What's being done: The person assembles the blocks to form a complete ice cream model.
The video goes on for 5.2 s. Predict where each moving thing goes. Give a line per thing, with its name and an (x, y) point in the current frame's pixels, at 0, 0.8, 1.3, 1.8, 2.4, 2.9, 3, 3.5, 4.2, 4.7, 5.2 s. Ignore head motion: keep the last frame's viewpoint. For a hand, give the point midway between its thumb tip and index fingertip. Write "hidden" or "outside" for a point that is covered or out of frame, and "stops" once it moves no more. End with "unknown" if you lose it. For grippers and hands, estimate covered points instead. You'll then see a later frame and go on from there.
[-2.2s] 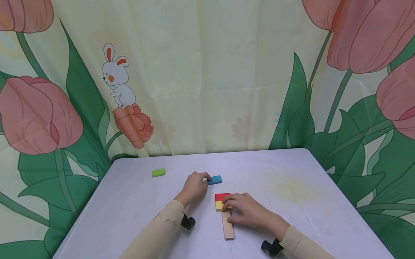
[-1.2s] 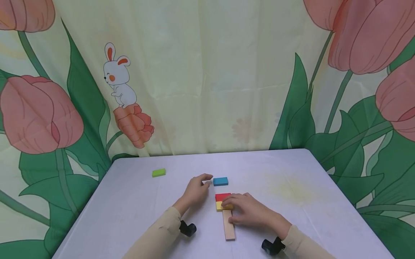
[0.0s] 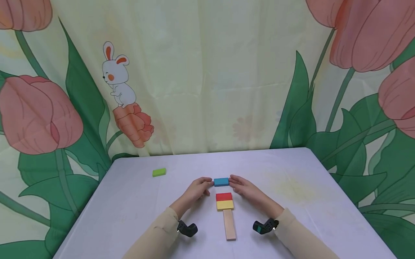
left hand: (215, 182) (216, 189) (216, 192) (204, 185) (179, 177) (158, 173) (156, 174) (152, 175) (154, 175) (155, 175) (162, 173)
right hand: (232, 181) (235, 189) (235, 192) (227, 204) stops

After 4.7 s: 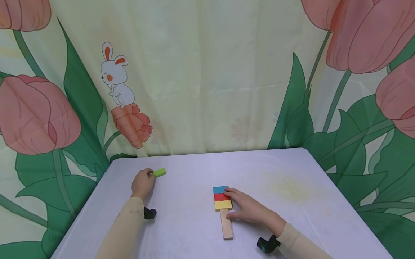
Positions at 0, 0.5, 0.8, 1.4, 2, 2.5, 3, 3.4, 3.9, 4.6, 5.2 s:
green block: (160, 173) (166, 172) (169, 172) (181, 174) (191, 174) (199, 174) (208, 176) (212, 177) (219, 179) stops
left hand: (154, 175) (160, 174) (164, 174) (176, 175) (186, 175) (195, 175) (204, 178) (209, 178) (216, 180) (213, 176) (211, 180)

